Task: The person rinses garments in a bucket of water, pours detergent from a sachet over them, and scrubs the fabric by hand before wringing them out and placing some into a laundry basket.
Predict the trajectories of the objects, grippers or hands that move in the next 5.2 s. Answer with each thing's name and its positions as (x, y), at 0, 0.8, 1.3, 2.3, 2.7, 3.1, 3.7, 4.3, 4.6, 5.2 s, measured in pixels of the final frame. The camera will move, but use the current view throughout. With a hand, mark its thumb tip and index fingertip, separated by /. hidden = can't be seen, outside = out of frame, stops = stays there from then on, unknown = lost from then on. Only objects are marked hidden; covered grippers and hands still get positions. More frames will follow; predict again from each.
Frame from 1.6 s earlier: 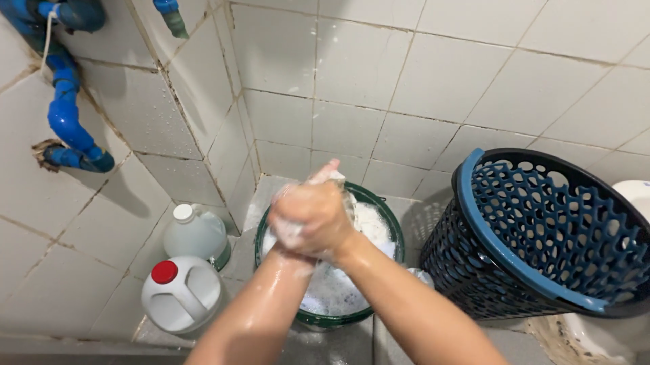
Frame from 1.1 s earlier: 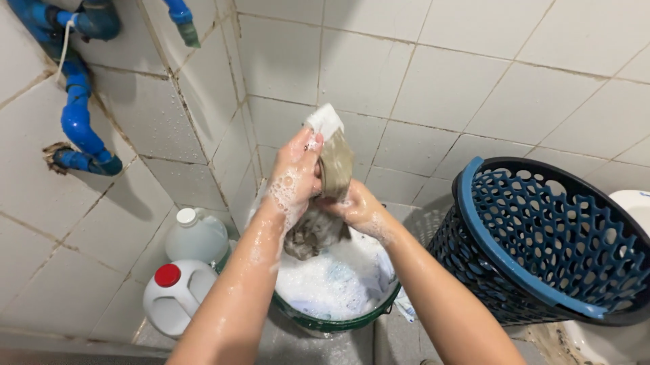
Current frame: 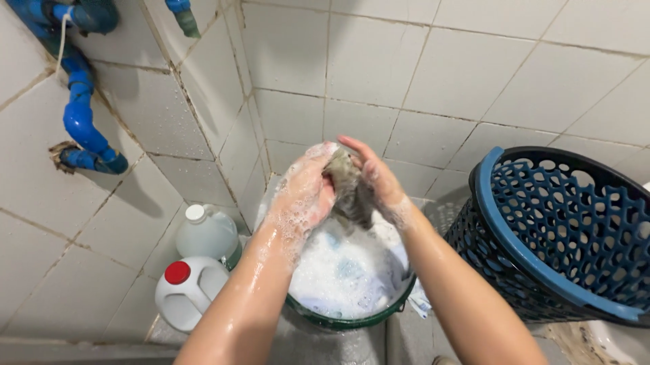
olive and white garment: (348, 185) (350, 206) (347, 192) (345, 198) (345, 202) (343, 206) (336, 205) (347, 201) (493, 161) hidden
left hand: (328, 146)/(338, 145) (332, 175)/(340, 169) (341, 152)/(352, 152) (328, 148)/(340, 160) (321, 168)/(332, 174) (335, 169)/(345, 177) (328, 165)/(338, 175) (326, 147)/(336, 158) (352, 176)/(360, 181) (319, 245)/(319, 234)
right hand: (343, 172)/(337, 152) (328, 176)/(327, 169) (356, 194)/(341, 171) (343, 166)/(355, 176) (303, 200)/(313, 201) (335, 175)/(339, 169) (263, 272)/(284, 259) (356, 183)/(362, 186) (557, 94)/(545, 101) (362, 255)/(362, 256)

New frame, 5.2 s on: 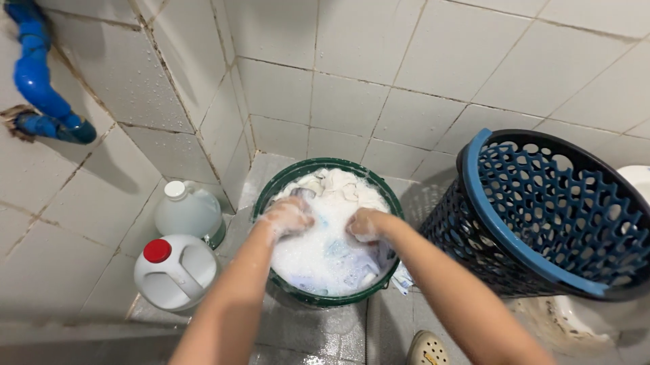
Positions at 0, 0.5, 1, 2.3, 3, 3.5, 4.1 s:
gray and white garment: (304, 196) (324, 190) (310, 179) (352, 179) (341, 188) (335, 190) (327, 194)
left hand: (303, 223)/(303, 211) (318, 163)/(320, 151) (316, 150)/(329, 155) (315, 134)/(327, 138) (329, 146)/(333, 165) (343, 150)/(349, 155) (327, 152)/(339, 156)
right hand: (347, 232)/(347, 234) (341, 196)/(325, 187) (284, 202)/(296, 195) (386, 108)/(376, 141) (364, 126)/(366, 139) (351, 182)/(346, 168) (315, 153)/(318, 155)

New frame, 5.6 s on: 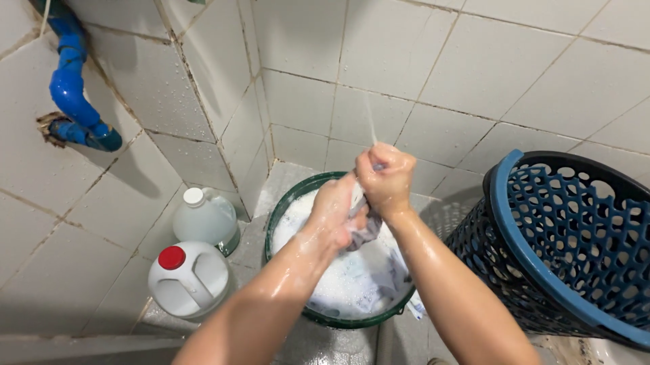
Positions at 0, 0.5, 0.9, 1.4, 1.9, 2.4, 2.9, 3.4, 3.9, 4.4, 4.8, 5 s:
gray and white garment: (364, 211) (347, 219) (353, 208) (349, 218) (346, 226) (343, 219) (339, 212) (339, 223) (357, 209) (348, 199) (353, 187) (321, 208)
left hand: (347, 177)/(355, 186) (341, 177)/(357, 180) (340, 145)/(356, 150) (355, 179)/(358, 193) (334, 222)/(336, 214) (332, 271)/(326, 267) (325, 179)/(335, 183) (335, 159)/(342, 175) (334, 153)/(350, 158) (348, 157)/(362, 167) (314, 127)/(334, 139) (323, 165)/(342, 159)
right hand: (345, 171)/(351, 173) (359, 160)/(355, 163) (404, 175)/(388, 185) (347, 156)/(356, 174) (378, 190)/(387, 211) (363, 258)/(363, 259) (368, 163)/(359, 176) (321, 171)/(333, 177) (369, 156)/(354, 167) (348, 144)/(351, 151) (441, 134)/(407, 154) (322, 204)/(316, 204)

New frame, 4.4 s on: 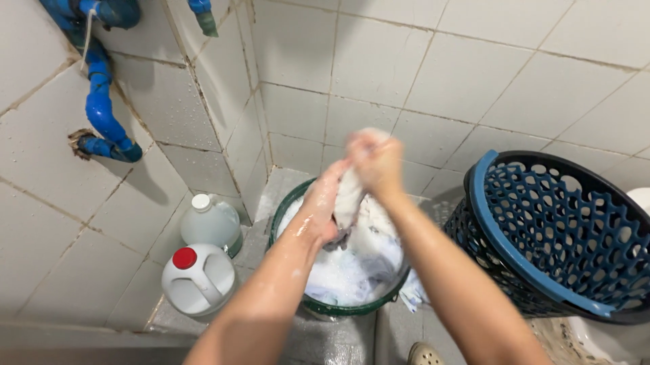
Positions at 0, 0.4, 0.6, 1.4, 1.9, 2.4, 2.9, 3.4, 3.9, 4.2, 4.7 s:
gray and white garment: (349, 198) (353, 187) (327, 205) (341, 178) (329, 168) (354, 181) (368, 207) (360, 190) (319, 199) (332, 205) (320, 229)
left hand: (349, 160)/(361, 169) (318, 135)/(336, 145) (327, 168)/(344, 162) (349, 148)/(349, 131) (314, 156)/(280, 107) (322, 159)/(310, 134) (353, 177)/(359, 185) (377, 204)/(360, 171) (325, 160)/(332, 177) (343, 173)/(349, 171) (341, 246)/(355, 228)
right hand: (348, 150)/(351, 155) (429, 139)/(400, 156) (329, 200)/(323, 201) (357, 179)/(352, 162) (372, 170)/(360, 174) (395, 155)/(387, 166) (347, 164)/(349, 164) (367, 137)/(368, 155) (312, 204)/(310, 204) (342, 162)/(345, 167) (436, 247)/(430, 254)

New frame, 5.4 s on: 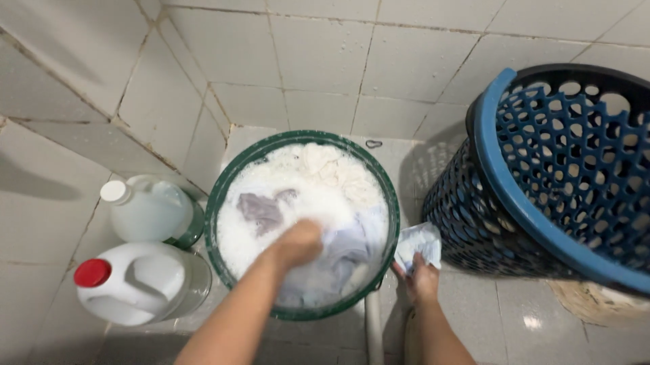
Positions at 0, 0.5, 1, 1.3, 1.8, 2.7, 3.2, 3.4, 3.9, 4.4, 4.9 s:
gray and white garment: (267, 210) (267, 220) (260, 224) (259, 224) (257, 222) (259, 200) (267, 202) (294, 215) (275, 188) (278, 202) (282, 198)
pale blue detergent sachet: (417, 246) hidden hidden hidden hidden (415, 242) (405, 270) stops
left hand: (313, 235)/(320, 233) (265, 252)/(265, 248) (273, 267)/(268, 260) (271, 267)/(269, 261) (271, 266)/(268, 257) (303, 249)/(303, 244) (306, 264)/(310, 260) (312, 215)/(319, 213) (206, 89)/(258, 80) (250, 147)/(268, 148) (273, 164)/(280, 160)
right hand: (415, 251)/(414, 246) (451, 207)/(457, 197) (348, 125)/(341, 107) (323, 119)/(310, 102) (392, 138)/(383, 127) (428, 256)/(425, 252) (430, 254)/(433, 251) (384, 206)/(383, 200) (322, 157)/(287, 174) (191, 169)/(215, 176) (298, 81)/(299, 100)

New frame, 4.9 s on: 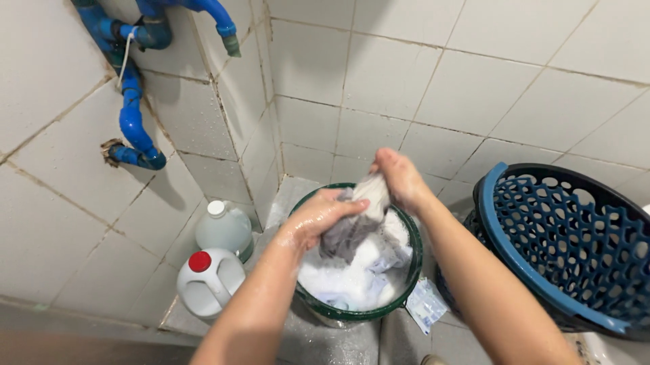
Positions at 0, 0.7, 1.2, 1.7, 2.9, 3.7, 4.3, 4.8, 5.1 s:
gray and white garment: (355, 218) (330, 217) (356, 206) (347, 195) (337, 205) (379, 188) (345, 215) (359, 219) (357, 229)
left hand: (364, 194)/(363, 193) (328, 181)/(347, 179) (348, 162)/(361, 167) (328, 173)/(343, 177) (337, 175)/(349, 175) (333, 152)/(350, 159) (356, 179)/(369, 181) (328, 164)/(342, 178) (342, 182)/(352, 194)
right hand: (375, 151)/(369, 161) (332, 184)/(339, 190) (364, 184)/(357, 173) (339, 217)/(341, 186) (327, 208)/(335, 204) (447, 155)/(431, 176) (364, 173)/(368, 173) (400, 157)/(380, 188) (343, 183)/(348, 188)

